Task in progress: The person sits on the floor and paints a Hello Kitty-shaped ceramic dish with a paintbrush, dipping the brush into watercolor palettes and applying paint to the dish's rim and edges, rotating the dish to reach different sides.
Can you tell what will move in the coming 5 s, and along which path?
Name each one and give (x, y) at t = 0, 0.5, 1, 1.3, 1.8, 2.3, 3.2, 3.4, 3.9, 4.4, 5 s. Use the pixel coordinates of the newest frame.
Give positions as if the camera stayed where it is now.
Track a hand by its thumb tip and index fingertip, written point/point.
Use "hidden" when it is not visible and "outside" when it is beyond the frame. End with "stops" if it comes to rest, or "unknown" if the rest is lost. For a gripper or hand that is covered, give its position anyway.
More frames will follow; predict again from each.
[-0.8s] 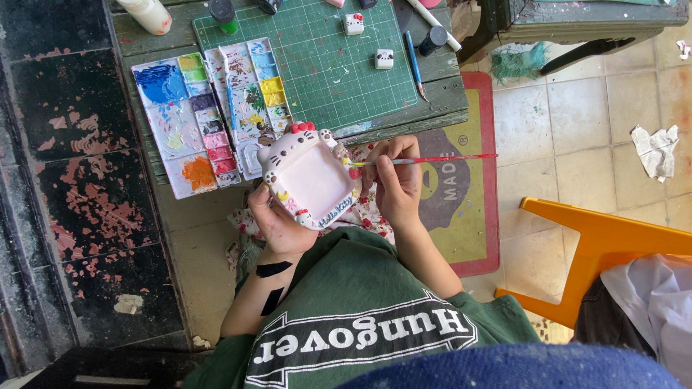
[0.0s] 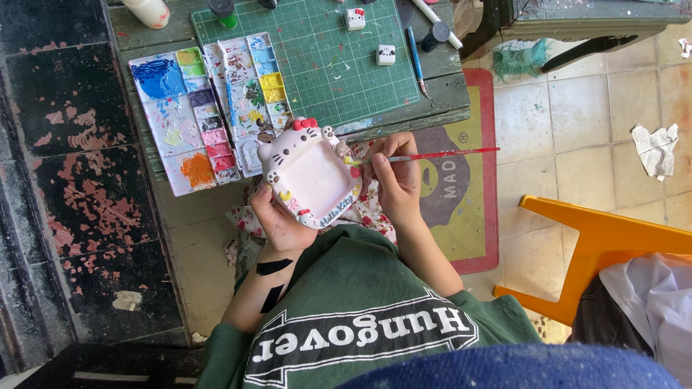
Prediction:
Hello Kitty ceramic dish: (309, 175) (309, 177) (307, 176) (304, 169) (302, 162) (341, 133) (351, 131) (347, 131) (348, 128) (349, 121) (351, 116)
red paintbrush: (426, 156) (425, 157) (423, 155) (440, 155) (429, 156) (411, 169) (409, 177) (406, 176) (406, 172) (439, 91) (409, 91)
left hand: (261, 184)/(291, 153) (259, 179)/(290, 150) (259, 185)/(290, 143) (250, 172)/(289, 143) (251, 156)/(307, 127) (297, 123)/(329, 107) (316, 136)/(343, 125) (312, 135)/(342, 129) (319, 141)/(348, 142) (322, 138)/(351, 141) (327, 186)/(318, 166)
right hand: (378, 156)/(387, 152) (382, 159)/(390, 152) (379, 155)/(387, 150) (406, 147)/(412, 144) (395, 151)/(400, 149) (404, 140)/(395, 132) (405, 153)/(400, 150) (400, 152)/(396, 150) (400, 148)/(397, 144) (422, 75)/(409, 74) (384, 90)/(387, 89)

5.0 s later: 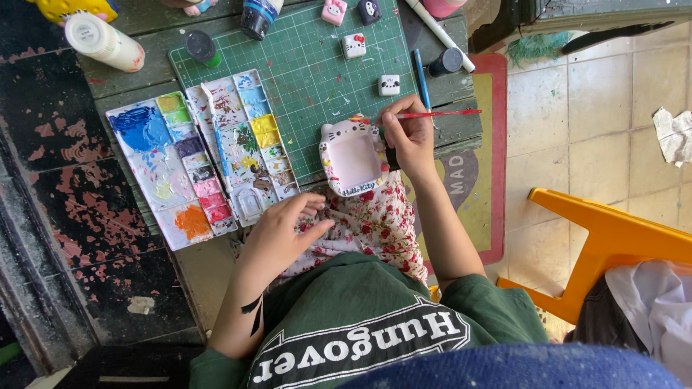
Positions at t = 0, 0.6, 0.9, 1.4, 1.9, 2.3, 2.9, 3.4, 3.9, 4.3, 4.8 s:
red paintbrush: (416, 116) (419, 126) (421, 129) (420, 128) (420, 129) (418, 130) (420, 125) (421, 124) (421, 124) (426, 124) (421, 127)
left hand: (330, 225)/(319, 201) (354, 201)/(308, 135) stops
right hand: (389, 114)/(392, 113) (382, 132)/(392, 124) (382, 135)/(393, 128) (387, 133)/(397, 125) (386, 134)/(396, 125) (384, 136)/(395, 127) (387, 130)/(398, 126) stops

